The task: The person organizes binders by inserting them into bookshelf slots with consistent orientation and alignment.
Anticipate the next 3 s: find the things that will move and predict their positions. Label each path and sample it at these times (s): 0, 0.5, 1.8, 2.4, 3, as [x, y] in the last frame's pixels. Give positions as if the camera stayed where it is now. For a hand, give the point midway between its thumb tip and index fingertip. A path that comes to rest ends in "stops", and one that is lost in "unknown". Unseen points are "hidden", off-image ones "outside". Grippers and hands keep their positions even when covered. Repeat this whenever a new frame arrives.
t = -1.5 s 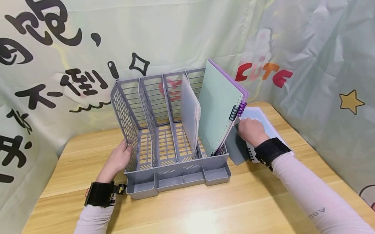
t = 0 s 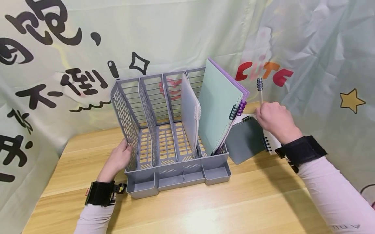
translucent light blue ring binder: [264, 116] [270, 115] [274, 111] [280, 113] [290, 113]
right hand: [268, 112] [275, 111] [291, 109] [298, 113] [306, 112]

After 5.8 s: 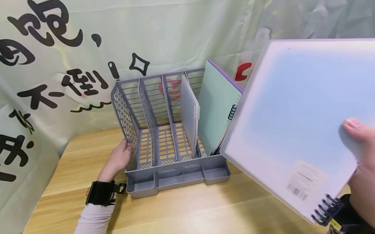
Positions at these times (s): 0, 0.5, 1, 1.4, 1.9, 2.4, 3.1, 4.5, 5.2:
translucent light blue ring binder: hidden hidden hidden [232, 127] [217, 122] [204, 116] [190, 112] [180, 108] [179, 110]

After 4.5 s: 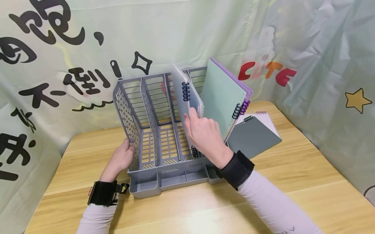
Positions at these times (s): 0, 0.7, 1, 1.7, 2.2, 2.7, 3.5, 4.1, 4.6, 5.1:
translucent light blue ring binder: [183, 107] [182, 109] [182, 111] [184, 112] [186, 112] [188, 113] stops
right hand: [192, 119] [191, 123] [190, 125] [191, 125] [193, 127] [196, 135] [202, 136] [202, 134] [202, 137] [204, 137]

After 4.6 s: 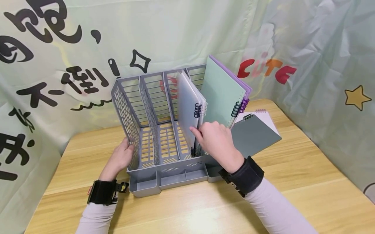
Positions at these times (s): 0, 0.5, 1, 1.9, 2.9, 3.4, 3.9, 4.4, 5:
right hand: [201, 136] [203, 136] [203, 136] [213, 131] [243, 113] [246, 124] [248, 127] [252, 125] [249, 119]

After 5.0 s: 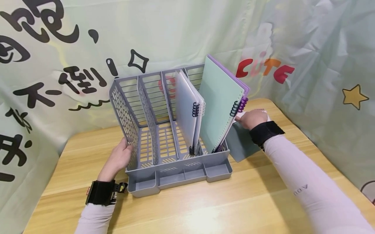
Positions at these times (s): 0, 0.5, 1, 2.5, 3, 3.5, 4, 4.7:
dark gray-green ring binder: [244, 142] [243, 142] [245, 144] hidden [264, 129] [253, 127] [254, 121] [260, 119]
right hand: [247, 119] [244, 123] [242, 125] unknown

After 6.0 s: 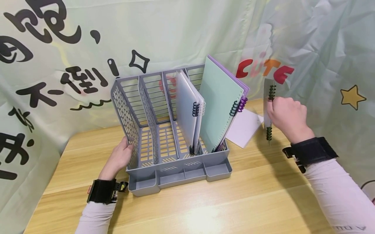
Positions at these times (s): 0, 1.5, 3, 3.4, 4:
dark gray-green ring binder: [269, 110] [287, 106] hidden [287, 120] [244, 131]
right hand: [279, 106] [316, 111] unknown

